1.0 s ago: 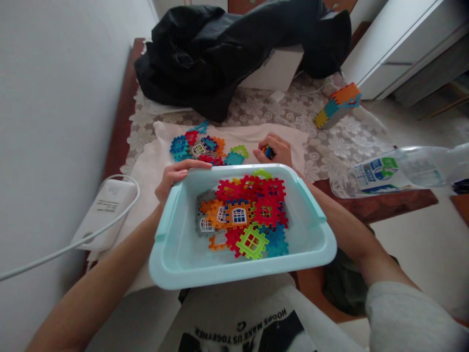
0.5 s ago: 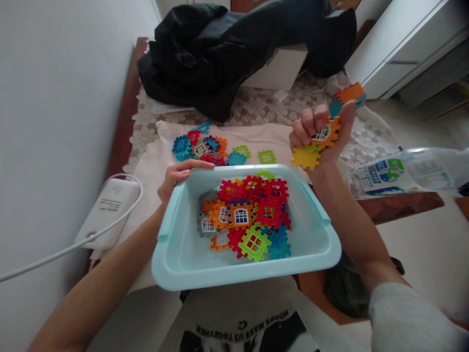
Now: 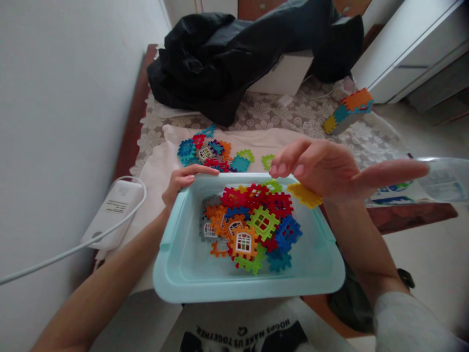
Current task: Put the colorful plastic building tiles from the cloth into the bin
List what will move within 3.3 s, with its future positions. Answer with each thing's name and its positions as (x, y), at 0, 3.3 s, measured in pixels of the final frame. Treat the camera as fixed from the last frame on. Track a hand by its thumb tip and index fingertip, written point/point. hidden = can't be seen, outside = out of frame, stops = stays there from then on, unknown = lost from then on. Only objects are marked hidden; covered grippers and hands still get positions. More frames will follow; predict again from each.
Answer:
bunch of orange, yellow, green and blue tiles: (265, 227) (257, 238)
right hand: (394, 186)/(283, 178) (243, 176)/(235, 166)

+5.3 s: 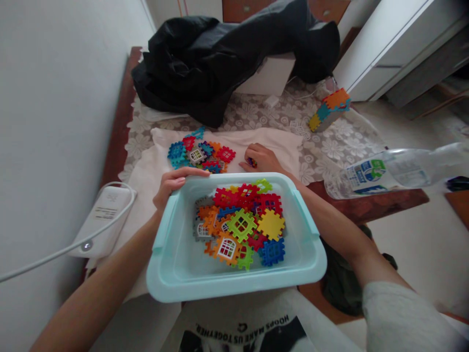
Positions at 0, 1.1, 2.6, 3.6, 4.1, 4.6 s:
light blue plastic bin: (237, 236) hidden (242, 243) (243, 231) stops
bunch of teal, green and purple tiles: (251, 162) (242, 218) (242, 218) hidden hidden hidden
bunch of red and gray tiles: hidden hidden (210, 163) (210, 163) (215, 158) (217, 155)
right hand: (241, 163)/(248, 166) (287, 106)/(231, 149) (212, 132)/(212, 118) (210, 153)/(195, 146) (209, 162)/(205, 156) (210, 157)/(211, 154)

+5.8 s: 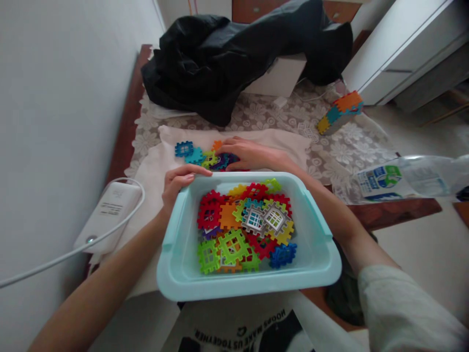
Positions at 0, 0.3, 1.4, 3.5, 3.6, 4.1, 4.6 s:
light blue plastic bin: (250, 233) (251, 234) (250, 237) hidden hidden (235, 235) (239, 241)
bunch of purple and blue tiles: (223, 161) (225, 161) (254, 215) stops
right hand: (227, 170)/(212, 158) (225, 172)/(214, 159) (227, 172)/(212, 155) (231, 210)/(206, 197) (230, 209)/(206, 197) (232, 183)/(205, 196) (236, 190)/(201, 191)

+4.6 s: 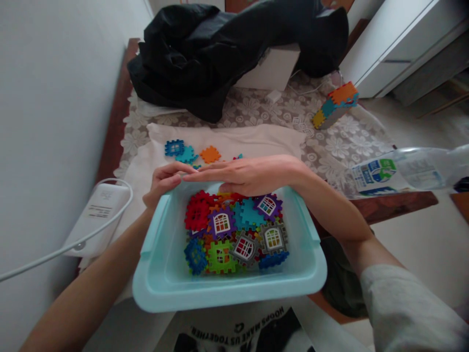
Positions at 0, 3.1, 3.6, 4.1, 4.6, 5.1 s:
light blue plastic bin: (230, 241) (228, 232) (232, 243) (233, 247) (232, 247) (223, 225)
left hand: (184, 175)/(190, 177) (173, 176)/(181, 175) (187, 185)/(192, 178) (190, 183)/(186, 178) (182, 195)/(214, 177) (168, 171)/(184, 167)

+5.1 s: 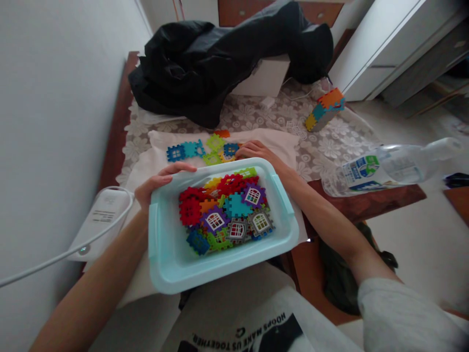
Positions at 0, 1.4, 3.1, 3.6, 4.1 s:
right hand: (239, 168)/(234, 165) (245, 149)/(248, 152) (246, 153)/(248, 155) (251, 148)/(251, 147) (252, 146)/(252, 145)

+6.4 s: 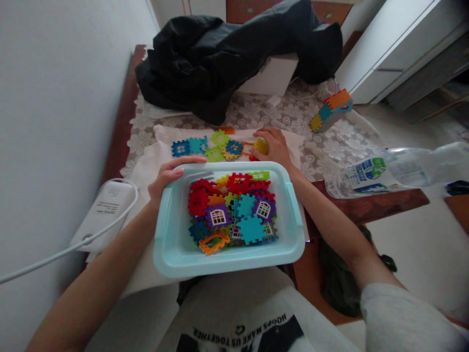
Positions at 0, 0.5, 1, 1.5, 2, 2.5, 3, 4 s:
bunch of yellow and lime green tiles: (261, 147) (263, 146) (268, 135) (269, 154) (250, 187) stops
lime green tile: hidden hidden (261, 151) (260, 150) (260, 150) (259, 151) (260, 150) (257, 171)
right hand: (252, 148)/(251, 137) (257, 145)/(253, 140) (270, 129)/(269, 124) (269, 150)/(266, 141) (247, 151)/(249, 145) (250, 154)/(248, 147) (253, 153)/(252, 147) (282, 137)/(255, 152)

